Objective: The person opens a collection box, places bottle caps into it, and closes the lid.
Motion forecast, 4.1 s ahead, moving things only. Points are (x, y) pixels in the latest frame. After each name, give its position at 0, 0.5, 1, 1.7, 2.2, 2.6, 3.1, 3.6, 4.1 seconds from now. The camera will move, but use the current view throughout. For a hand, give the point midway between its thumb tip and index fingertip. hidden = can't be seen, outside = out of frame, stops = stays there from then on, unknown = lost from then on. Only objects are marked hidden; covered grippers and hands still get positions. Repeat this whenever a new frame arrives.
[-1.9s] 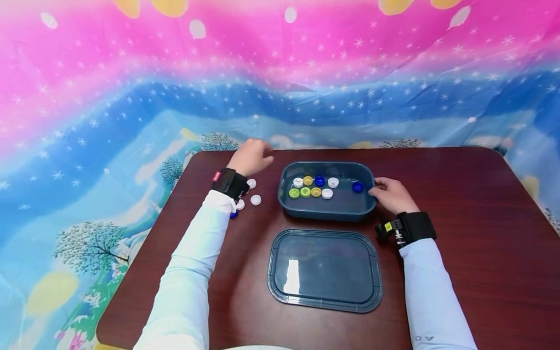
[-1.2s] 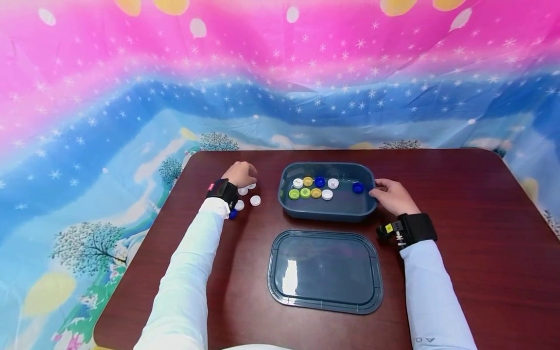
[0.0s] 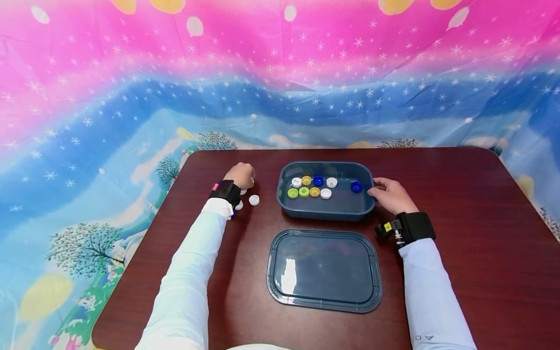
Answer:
white bottle cap: (251, 181) (260, 163) (303, 153) (348, 176) (349, 183) hidden hidden hidden (344, 184)
left hand: (253, 180) (261, 162) (307, 154) (351, 179) (351, 185) (350, 187) (353, 187) (352, 187) (349, 180)

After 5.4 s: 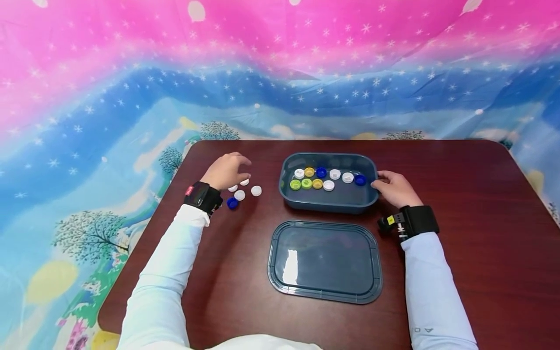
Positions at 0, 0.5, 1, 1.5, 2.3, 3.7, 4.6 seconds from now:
white bottle cap: (232, 188) (232, 188) (233, 184) (233, 183) (237, 167) (347, 173) (349, 185)
left hand: (250, 171) (233, 180) (237, 183) (235, 184) (241, 167) (352, 176) (351, 188)

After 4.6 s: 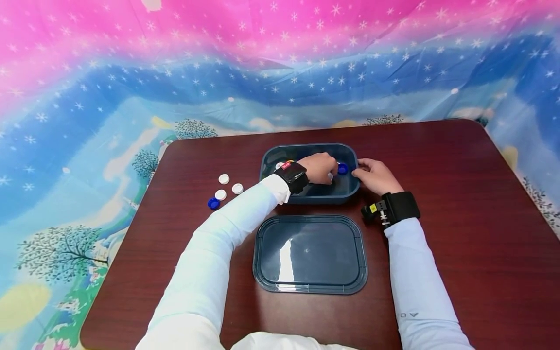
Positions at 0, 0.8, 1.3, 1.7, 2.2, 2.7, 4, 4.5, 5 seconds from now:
left hand: (331, 180) (333, 179) (332, 179) (333, 176) (316, 162) (269, 152) (228, 175) stops

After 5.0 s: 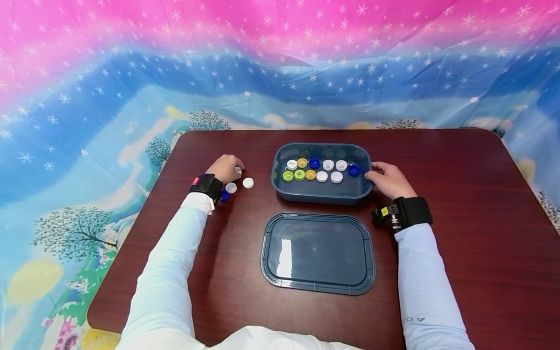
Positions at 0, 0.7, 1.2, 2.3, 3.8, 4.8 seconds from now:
white bottle cap: (238, 169) (245, 159) (280, 146) (355, 172) hidden hidden
left hand: (242, 171) (250, 160) (286, 148) (361, 177) (358, 181) (359, 181)

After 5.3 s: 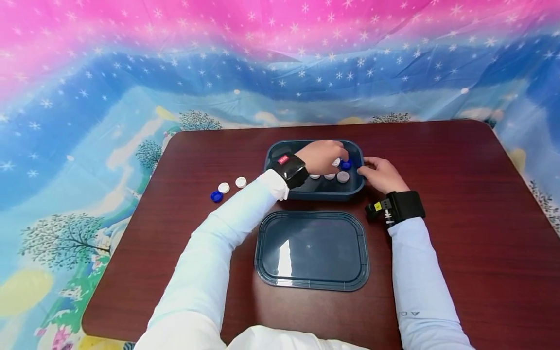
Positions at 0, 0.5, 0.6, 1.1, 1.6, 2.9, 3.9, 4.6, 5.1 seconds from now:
blue bottle cap: (217, 196) (217, 196) (217, 196) (217, 196) (214, 191) (215, 182) (279, 156) (330, 171) (343, 180)
left hand: (344, 168) (288, 153) (273, 155) (230, 174) (222, 193) (217, 186) (287, 160) (335, 177) (344, 184)

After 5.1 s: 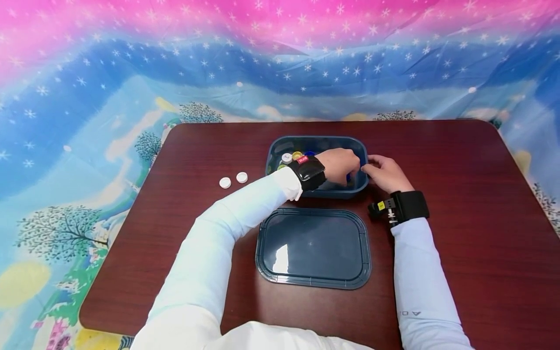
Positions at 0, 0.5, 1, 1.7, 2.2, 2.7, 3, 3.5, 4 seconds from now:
left hand: (348, 183) (353, 182) (356, 184) (356, 184) (351, 182) (338, 169) (318, 165) (279, 159) (253, 161)

